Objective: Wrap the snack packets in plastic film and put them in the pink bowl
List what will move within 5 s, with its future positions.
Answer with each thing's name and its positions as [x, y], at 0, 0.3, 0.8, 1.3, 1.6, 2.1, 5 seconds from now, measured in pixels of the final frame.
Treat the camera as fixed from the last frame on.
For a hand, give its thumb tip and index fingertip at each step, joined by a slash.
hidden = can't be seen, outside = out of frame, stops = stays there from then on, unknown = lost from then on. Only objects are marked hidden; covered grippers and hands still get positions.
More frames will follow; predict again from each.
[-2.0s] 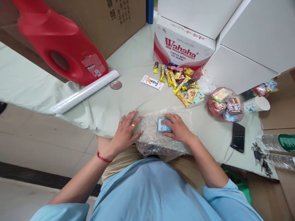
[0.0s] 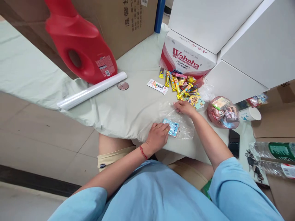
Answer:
blue snack packet: [171, 128] [171, 128] [170, 124] [169, 124] [171, 123] [170, 125] [258, 98]
clear plastic film sheet: [173, 123] [173, 124] [172, 127] [173, 127] [179, 130] [175, 129] [258, 98]
left hand: [167, 132]/[171, 129] [166, 129]/[170, 126] [151, 119]/[153, 113] [157, 120]/[156, 119] [173, 128]/[175, 128] [168, 140]/[174, 128] [142, 125]/[145, 124]
right hand: [173, 103]/[175, 108] [174, 110]/[174, 111] [165, 131]/[156, 124] [164, 134]/[159, 125] [165, 139]/[159, 132] [181, 135]/[183, 133] [237, 103]/[237, 102]

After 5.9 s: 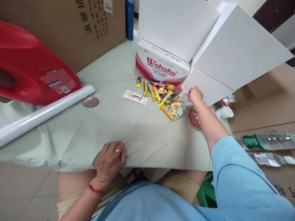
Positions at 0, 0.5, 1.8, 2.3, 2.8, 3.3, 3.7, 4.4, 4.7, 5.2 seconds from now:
clear plastic film sheet: [185, 98] [181, 106] [160, 141] [155, 149] [164, 154] [163, 164] [164, 157] [155, 149] [142, 144] [148, 151]
left hand: [120, 146]/[124, 145] [120, 147]/[126, 146] [154, 145]/[150, 147] [152, 151]/[147, 149] [141, 146]/[135, 145] [153, 163]/[153, 146] [132, 157]/[129, 154] [133, 141]/[129, 143] [121, 132]/[116, 133] [111, 155]/[111, 144]
right hand: [188, 93]/[188, 92] [176, 115]/[180, 113] [166, 144]/[169, 145] [163, 153]/[162, 152] [176, 147]/[175, 147] [181, 149]/[181, 150] [191, 144]/[191, 144] [155, 148]/[154, 132] [159, 139]/[155, 140] [169, 155]/[161, 159]

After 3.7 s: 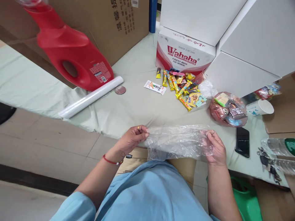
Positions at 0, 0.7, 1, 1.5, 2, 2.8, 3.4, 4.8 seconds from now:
clear plastic film sheet: [178, 142] [170, 134] [159, 127] [163, 136] [176, 134] [169, 127] [172, 123] [177, 118]
left hand: [150, 135]/[147, 134] [151, 124]/[148, 126] [142, 115]/[138, 116] [134, 133]/[134, 124] [149, 133]/[157, 127] [157, 107]/[155, 111] [151, 108]/[151, 110] [155, 110]/[159, 111]
right hand: [208, 134]/[208, 135] [170, 134]/[170, 118] [174, 124]/[170, 125] [183, 143]/[175, 145] [182, 141]/[177, 141] [187, 136]/[180, 138] [200, 127]/[196, 126] [169, 135]/[169, 130]

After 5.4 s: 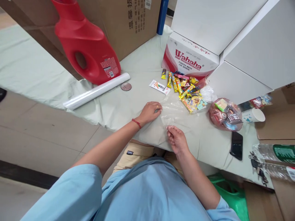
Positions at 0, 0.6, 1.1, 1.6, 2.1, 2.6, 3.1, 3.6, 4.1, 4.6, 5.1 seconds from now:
clear plastic film sheet: [179, 120] [180, 123] [176, 121] [180, 126] [165, 123] [166, 125] stops
pink snack packet: hidden hidden hidden hidden hidden [207, 82] [210, 84] [169, 119] [174, 119] [165, 119] [166, 119]
teal snack packet: [201, 105] [201, 105] [201, 105] [201, 105] [201, 105] [201, 105] [201, 105] [201, 105] [201, 105] [201, 105] [198, 99]
left hand: [160, 110]/[162, 111] [156, 120]/[157, 120] [150, 114]/[153, 113] [167, 111]/[167, 106] [159, 110]/[161, 102] stops
right hand: [167, 127]/[167, 129] [172, 132]/[167, 130] [149, 139]/[147, 127] [144, 146]/[144, 132] [179, 128]/[177, 120] [207, 86]/[210, 84] [214, 86]/[216, 89] [177, 119]/[178, 117] [175, 124]/[173, 117] [164, 123]/[162, 116] [195, 102]/[198, 97]

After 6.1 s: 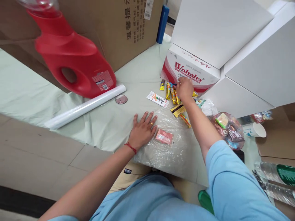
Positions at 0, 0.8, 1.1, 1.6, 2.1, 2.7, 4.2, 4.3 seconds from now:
clear plastic film sheet: [163, 140] [163, 140] [163, 140] [163, 140] [163, 140] [162, 142] [166, 132] [166, 132]
blue snack packet: [173, 86] [164, 136] [162, 136] [163, 136] [163, 136] [164, 140] [168, 141] [166, 140]
left hand: [156, 126]/[158, 117] [156, 126]/[158, 117] [155, 125]/[158, 117] [155, 125]/[158, 117] [152, 125]/[155, 116] [148, 131]/[156, 121] [144, 126]/[145, 128] [138, 123]/[140, 122]
right hand: [178, 83]/[177, 81] [175, 140]/[166, 135] [162, 141]/[161, 130] [163, 140]/[161, 130] [163, 142]/[159, 132] [164, 144]/[160, 134] [181, 142]/[175, 136] [167, 145]/[161, 139]

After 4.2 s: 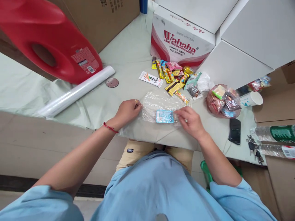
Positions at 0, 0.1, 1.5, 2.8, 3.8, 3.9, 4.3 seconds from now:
clear plastic film sheet: [164, 110] [164, 111] [168, 113] [164, 115] [170, 117] stops
left hand: [140, 106]/[141, 109] [133, 102]/[135, 103] [162, 121]/[166, 115] [144, 104]/[146, 103] [167, 125]/[170, 117] stops
right hand: [178, 115]/[172, 112] [165, 120]/[159, 117] [170, 99]/[172, 99] [166, 123]/[155, 119] [180, 121]/[174, 118] [181, 122]/[182, 117] [178, 112]/[179, 113]

